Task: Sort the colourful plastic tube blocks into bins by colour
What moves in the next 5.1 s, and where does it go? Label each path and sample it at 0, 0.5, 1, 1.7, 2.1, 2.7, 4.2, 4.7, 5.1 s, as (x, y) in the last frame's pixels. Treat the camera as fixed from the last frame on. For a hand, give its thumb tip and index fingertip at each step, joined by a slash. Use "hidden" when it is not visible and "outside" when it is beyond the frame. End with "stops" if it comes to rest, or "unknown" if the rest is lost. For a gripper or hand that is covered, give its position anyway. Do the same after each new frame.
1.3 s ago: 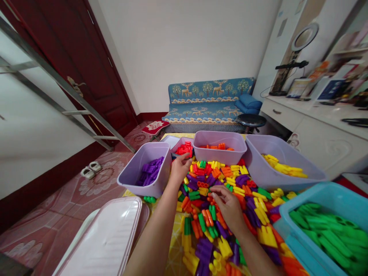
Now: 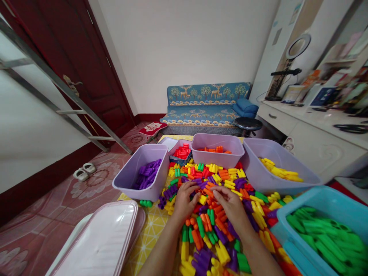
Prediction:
orange tube block: (211, 189) (229, 126) hidden hidden hidden hidden hidden hidden hidden
green tube block: hidden hidden hidden hidden (217, 197) (262, 184) hidden hidden hidden
yellow tube block: hidden hidden hidden hidden hidden hidden (222, 198) (258, 152) (266, 162)
left hand: (200, 193)/(202, 188) (199, 193)/(202, 188) (199, 193)/(202, 188) (195, 197)/(199, 183) (195, 196)/(199, 183) (196, 197)/(200, 183) (208, 193)/(208, 181) (207, 193)/(213, 185) (206, 192)/(212, 182)
right hand: (214, 191)/(210, 190) (221, 170)/(222, 157) (219, 185)/(220, 175) (231, 193)/(227, 186) (217, 200)/(215, 193) (264, 192)/(266, 185) (222, 199)/(219, 191) (255, 175)/(257, 169) (218, 192)/(221, 180)

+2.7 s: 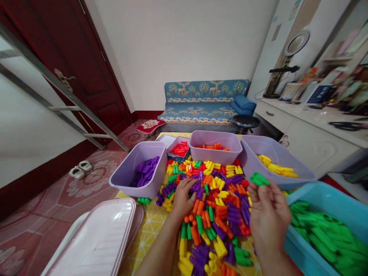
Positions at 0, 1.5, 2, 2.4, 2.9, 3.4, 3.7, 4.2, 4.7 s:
yellow tube block: hidden (219, 194) (255, 148) (263, 159) hidden hidden hidden hidden hidden
left hand: (194, 193)/(198, 180) (206, 189)/(206, 178) (205, 189)/(211, 181) (204, 189)/(210, 179) (203, 184)/(204, 177) (187, 171)/(187, 164) (154, 160)/(156, 156) (204, 188)/(212, 177) (199, 185)/(203, 176)
right hand: (262, 188)/(264, 181) (220, 195)/(216, 187) (253, 172)/(254, 166) (216, 188)/(219, 177) (209, 190)/(207, 181) (209, 189)/(207, 183) stops

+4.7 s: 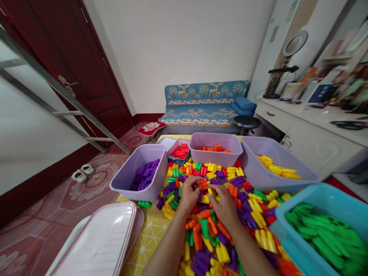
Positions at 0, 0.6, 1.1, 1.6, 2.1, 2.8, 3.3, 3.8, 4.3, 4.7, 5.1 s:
orange tube block: (202, 184) (208, 187) (226, 142) hidden hidden hidden hidden hidden hidden hidden hidden
yellow tube block: (211, 176) (211, 176) (211, 176) (209, 176) (212, 189) (249, 173) hidden hidden hidden hidden hidden
yellow tube block: hidden hidden hidden hidden (205, 183) (203, 184) (204, 183) (210, 188) (292, 163) (287, 173) hidden
left hand: (200, 188)/(204, 179) (204, 185)/(207, 181) (199, 183)/(203, 181) (201, 186)/(202, 178) (203, 187)/(208, 184) (199, 184)/(200, 178) (200, 184)/(201, 178) (204, 187)/(206, 183) (204, 186)/(206, 183) (201, 185)/(204, 182) (208, 233)/(206, 198)
right hand: (211, 194)/(209, 186) (213, 190)/(212, 185) (224, 164)/(226, 156) (209, 179)/(205, 169) (207, 191)/(208, 177) (250, 172)/(244, 169) (213, 188)/(213, 183) (212, 191)/(211, 183) (244, 171)/(244, 167) (226, 219)/(225, 201) unknown

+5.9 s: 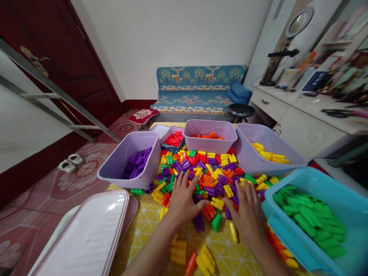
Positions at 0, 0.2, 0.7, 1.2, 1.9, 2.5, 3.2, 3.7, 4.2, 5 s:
purple tube block: hidden hidden (204, 175) (199, 178) (141, 153) hidden hidden hidden hidden hidden
purple tube block: hidden hidden hidden hidden hidden (195, 166) (197, 168) (141, 150) hidden hidden
left hand: (206, 203)/(200, 176) (207, 204)/(203, 175) (199, 184)/(200, 169) (199, 181)/(202, 173) (138, 151)/(148, 141) (194, 174)/(198, 159) (200, 170)/(200, 171) (140, 152)/(148, 150) (176, 162)/(176, 156) (195, 169)/(199, 164)
right hand: (226, 197)/(235, 180) (212, 190)/(221, 175) (208, 182)/(205, 171) (207, 182)/(204, 174) stops

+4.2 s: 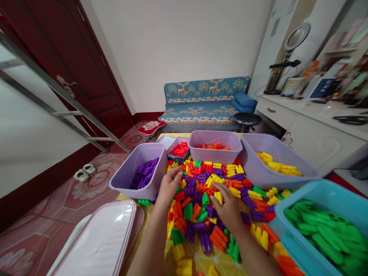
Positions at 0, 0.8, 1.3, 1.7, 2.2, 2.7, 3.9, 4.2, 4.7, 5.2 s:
red tube block: hidden hidden (192, 177) (188, 179) (177, 150) hidden hidden hidden hidden hidden
red tube block: hidden hidden hidden hidden hidden hidden (193, 173) (189, 179) (181, 151) hidden
left hand: (181, 173)/(181, 167) (200, 180)/(205, 175) (198, 178)/(201, 174) (200, 179)/(197, 176) (186, 164)/(183, 152) (198, 189)/(208, 176) (196, 174)/(195, 168) (191, 180)/(195, 176) (186, 171)/(186, 157) (192, 171)/(192, 161)

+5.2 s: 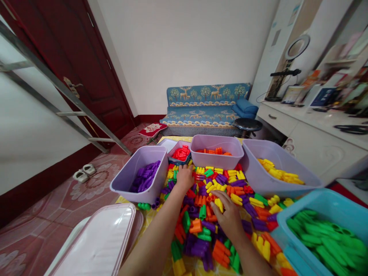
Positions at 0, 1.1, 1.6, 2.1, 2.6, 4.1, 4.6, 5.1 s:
yellow tube block: (219, 205) (219, 199) (226, 179) hidden hidden hidden hidden hidden
left hand: (192, 175)/(193, 165) (203, 192)/(207, 187) (204, 190)/(207, 187) (204, 191)/(208, 187) (203, 197)/(211, 186) (199, 190)/(205, 185) (172, 226)/(172, 211) (208, 211)/(202, 191)
right hand: (214, 202)/(211, 193) (211, 195)/(211, 186) (230, 181)/(229, 176) (221, 190)/(222, 182) (213, 197)/(205, 191) (207, 212)/(207, 196) (190, 268)/(182, 252) (215, 211)/(216, 196)

